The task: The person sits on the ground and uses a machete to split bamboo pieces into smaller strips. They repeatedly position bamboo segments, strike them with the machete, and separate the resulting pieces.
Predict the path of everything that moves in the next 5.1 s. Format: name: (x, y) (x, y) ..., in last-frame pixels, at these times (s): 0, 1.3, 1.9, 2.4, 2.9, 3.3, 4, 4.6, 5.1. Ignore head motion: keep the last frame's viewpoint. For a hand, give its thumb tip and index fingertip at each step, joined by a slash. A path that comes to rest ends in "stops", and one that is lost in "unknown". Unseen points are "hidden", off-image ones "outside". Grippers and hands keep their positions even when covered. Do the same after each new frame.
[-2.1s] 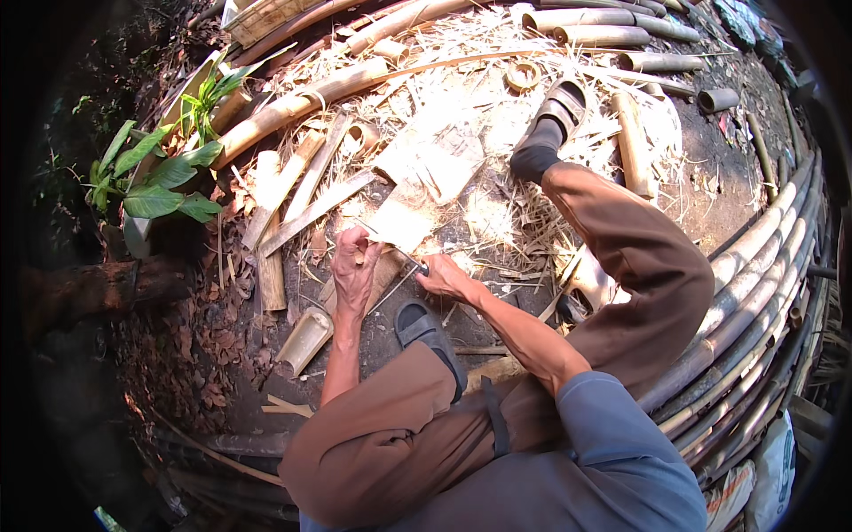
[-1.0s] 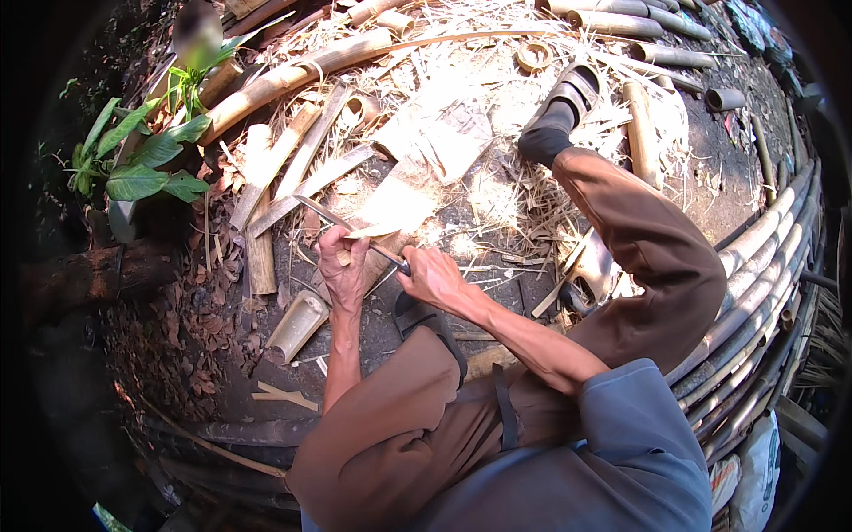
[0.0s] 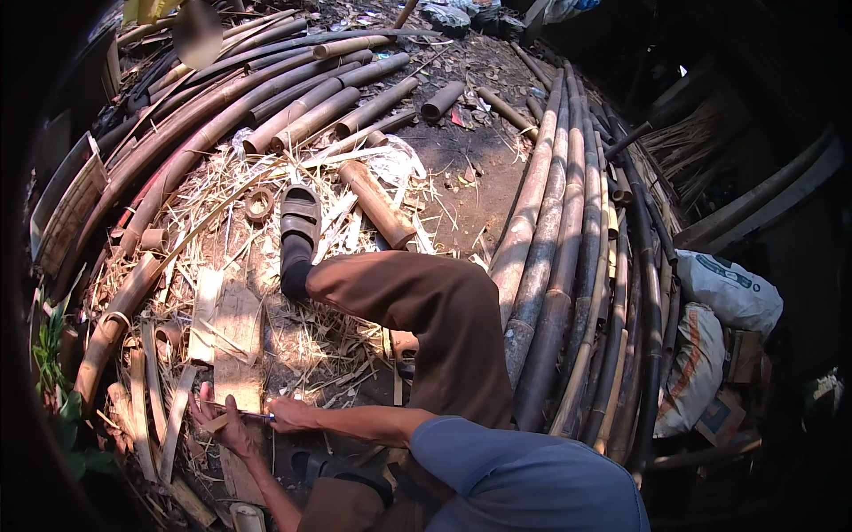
machete: (244, 414) (272, 289) (270, 386) (232, 451) (256, 418) (274, 403) (248, 437) (266, 433) (280, 403)
flat bamboo strip: (224, 419) (268, 347) (201, 425) (221, 439) (224, 433) (219, 429) (226, 447) (230, 442) (227, 426)
left hand: (225, 395)/(194, 391) (269, 393)/(263, 383) (182, 431)/(178, 422) (204, 462)/(218, 459) (213, 452)/(225, 447) (197, 453)/(206, 437) (210, 470)/(222, 460) (220, 461)/(234, 454) (225, 438)/(224, 431)
right hand: (274, 424)/(280, 415) (301, 340)/(309, 338) (313, 413)/(299, 391) (277, 461)/(278, 449) (291, 438)/(302, 432) (308, 419)/(320, 415) (288, 448)/(301, 439) (302, 442)/(312, 433) (311, 415)/(324, 408)

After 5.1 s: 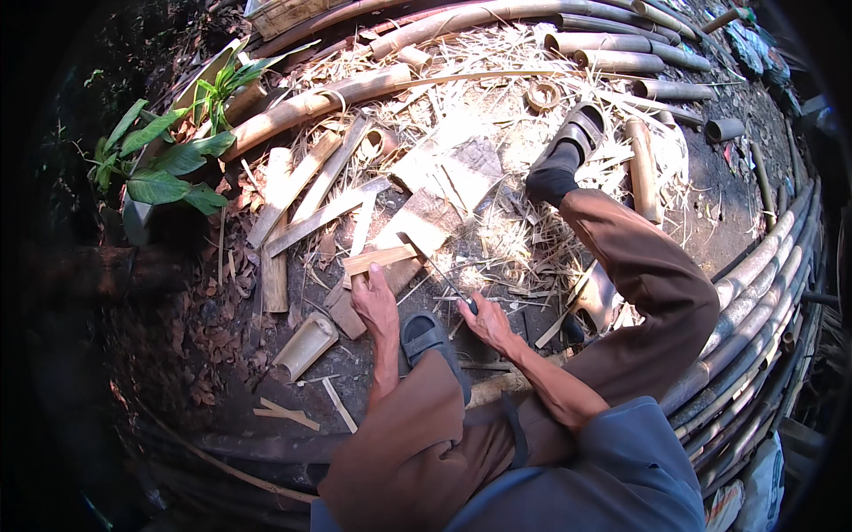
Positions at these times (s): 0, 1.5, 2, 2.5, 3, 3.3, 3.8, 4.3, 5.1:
machete: (441, 273) (424, 190) (470, 162) (372, 300) (448, 184) (455, 257) (352, 299) (380, 292) (365, 303)
flat bamboo strip: (379, 258) (369, 283) (376, 281) (357, 269) (327, 268) (344, 246) (349, 277) (356, 270) (354, 278)
left hand: (370, 266)/(370, 259) (389, 322)/(390, 301) (385, 321)/(384, 310) (376, 306)/(387, 313) (358, 282)/(357, 266) (339, 234)/(335, 222) (319, 282)/(338, 284) (320, 276)/(343, 274) (331, 287)/(341, 296)
right hand: (460, 303)/(473, 305) (463, 227)/(472, 224) (493, 204)/(502, 204) (434, 282)/(434, 270) (479, 235)/(489, 238) (483, 302)/(491, 301) (398, 335)/(409, 324) (419, 321)/(435, 317) (408, 332)/(429, 325)

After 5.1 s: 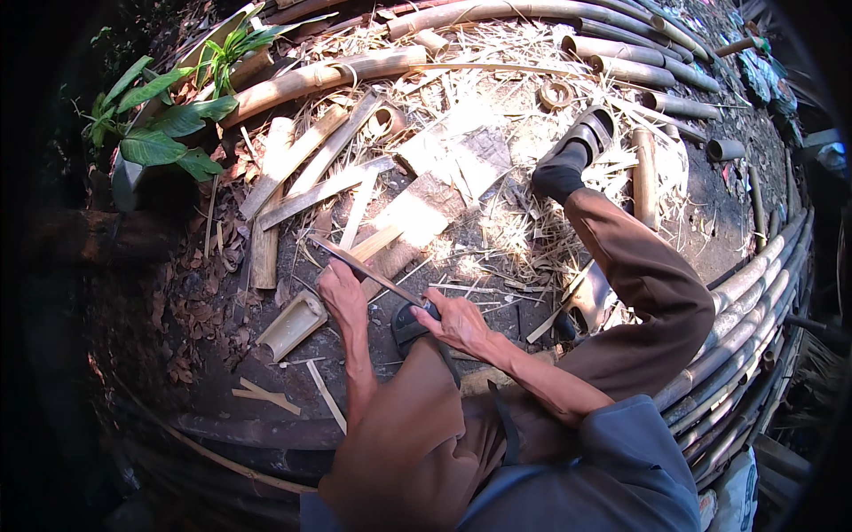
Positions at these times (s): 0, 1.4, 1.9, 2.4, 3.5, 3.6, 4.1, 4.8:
machete: (374, 277) (454, 241) (455, 251) (452, 186) (438, 215) (441, 213) (437, 204) (416, 181)
flat bamboo strip: (366, 249) (272, 376) stops
flat bamboo strip: (358, 211) (358, 211) (358, 177) (373, 207) (431, 226) (433, 226) (434, 219) (426, 217)
left hand: (342, 256)/(349, 267) (318, 297)/(311, 296) (386, 199)/(378, 194) (390, 199)/(390, 185) (423, 210)/(443, 214) (426, 212)/(447, 215) (425, 206)/(443, 213) (417, 206)/(436, 216)
right hand: (416, 311)/(436, 307) (477, 274)/(487, 282) (471, 285)/(485, 294) (468, 266)/(471, 226) (463, 235)/(458, 262) (466, 235)/(463, 264) (458, 235)/(446, 219) (447, 241)/(441, 214)

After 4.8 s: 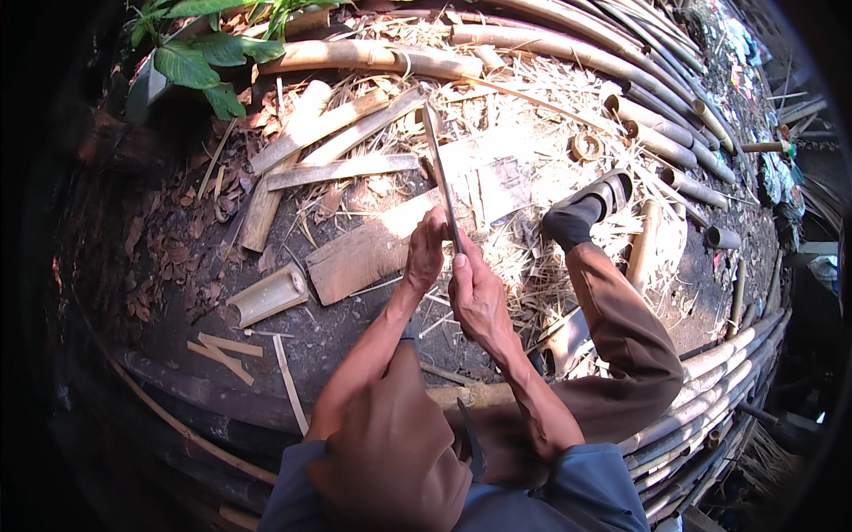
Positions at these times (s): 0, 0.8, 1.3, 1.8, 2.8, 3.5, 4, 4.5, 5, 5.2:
machete: (443, 190) (427, 149) (426, 212) (427, 236) (409, 235) (437, 277) (423, 254) (420, 255) (425, 268) (413, 253)
flat bamboo strip: (445, 229) (426, 201) (441, 220) (423, 224) (451, 229) (373, 212) (384, 231) (386, 232) (379, 224) (376, 234)
left hand: (436, 215)/(447, 228) (365, 248)/(368, 240) (437, 243)/(398, 193) (453, 260)/(394, 184) (437, 228)/(437, 199) (333, 187)/(315, 206) (348, 212)/(353, 223) (348, 218)/(355, 233) (332, 201)/(342, 208) (340, 221)/(345, 219)
right hand: (458, 257)/(457, 229) (451, 237)/(445, 205) (440, 240)/(453, 220) (431, 279)/(445, 260) (419, 275)/(431, 263) (446, 325)/(458, 314) (428, 292)/(438, 295) (429, 298)/(440, 298) stops

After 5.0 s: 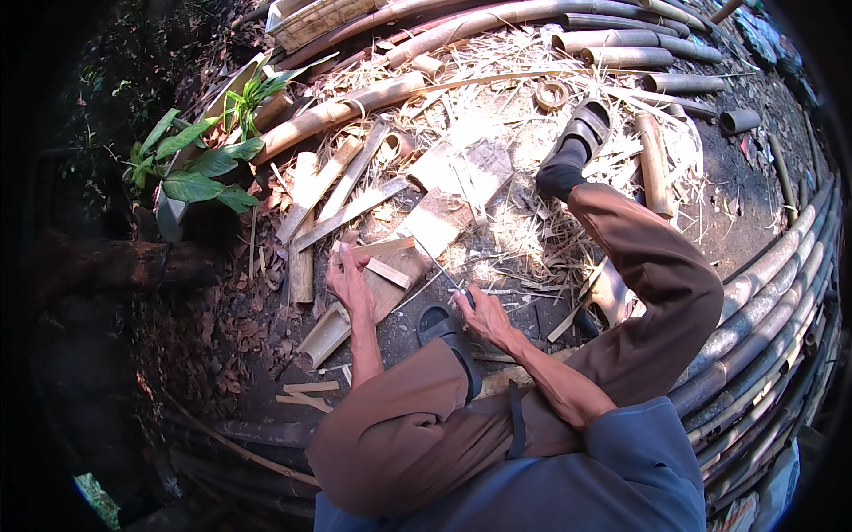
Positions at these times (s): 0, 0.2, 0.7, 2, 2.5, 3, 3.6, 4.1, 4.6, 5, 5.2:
machete: (443, 271) (423, 262) (439, 270) (449, 274) (404, 271) (401, 294) (463, 254) (466, 280) (430, 223) stops
flat bamboo strip: (377, 249) (381, 258) (382, 261) (423, 216) (386, 239) (391, 264) (306, 401) (310, 396) stops
flat bamboo strip: (379, 269) (379, 269) (379, 269) (379, 269) (379, 269) (379, 269) (379, 269) (301, 292) (328, 249) (381, 242) (387, 242)
left hand: (339, 245)/(352, 247) (354, 258)/(360, 255) (364, 272)/(364, 261) (417, 233)/(407, 229) (380, 276)/(391, 272) (397, 304)/(398, 305) (326, 395)/(312, 402) (352, 240)/(352, 237) (383, 225)/(388, 213) (421, 236)/(420, 230) (421, 239)/(422, 230)
right hand: (457, 296)/(471, 301) (451, 297)/(465, 295) (456, 302)/(469, 298) (467, 301)/(482, 299) (461, 283)/(465, 269) (461, 297)/(471, 285) (497, 287)/(507, 285) (489, 325)/(503, 327) (460, 286)/(460, 255) (439, 253)/(437, 240) (439, 249)/(435, 238)

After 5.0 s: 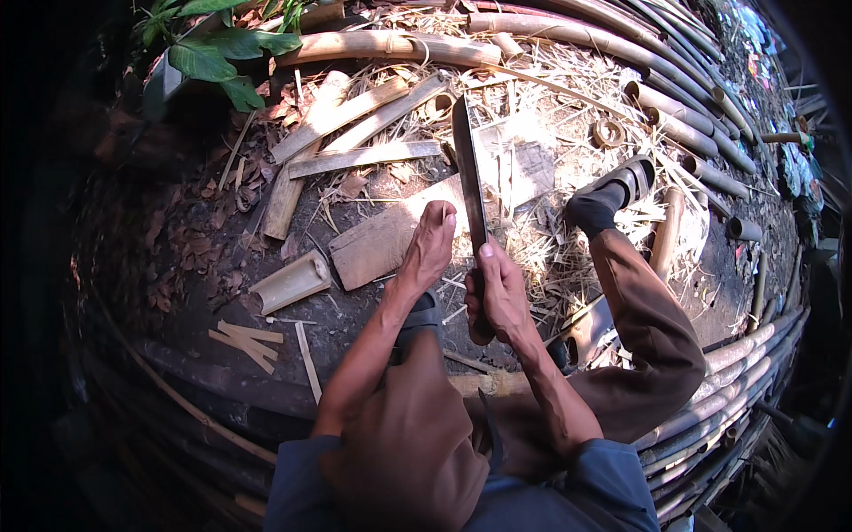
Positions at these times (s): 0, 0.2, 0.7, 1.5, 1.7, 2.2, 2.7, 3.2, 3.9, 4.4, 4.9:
machete: (474, 213) (474, 208) (455, 238) (413, 243) (404, 251) (440, 250) (437, 214) (543, 144) (481, 218) (464, 249) (377, 249)
flat bamboo strip: (449, 219) (455, 223) (385, 214) (396, 226) (395, 226) (407, 225) (400, 229) (398, 266) (333, 255) (235, 305) (391, 232)
left hand: (452, 216)/(450, 209) (450, 220)/(453, 210) (344, 211)/(360, 199) (360, 224)/(371, 241) (361, 221)/(369, 235) (370, 221)/(379, 231) (401, 230)/(406, 220) (399, 321)/(411, 303) (349, 276)/(354, 283) (255, 322)/(240, 313) (406, 259)/(413, 265)
right hand: (483, 248)/(473, 229) (485, 244)/(473, 227) (468, 300)/(479, 268) (428, 288)/(437, 295) (429, 289)/(439, 297) (453, 283)/(464, 293) (476, 260)/(483, 245) (555, 192)/(557, 195) (501, 275)/(505, 277) (485, 296)/(492, 295) (446, 269)/(457, 256)

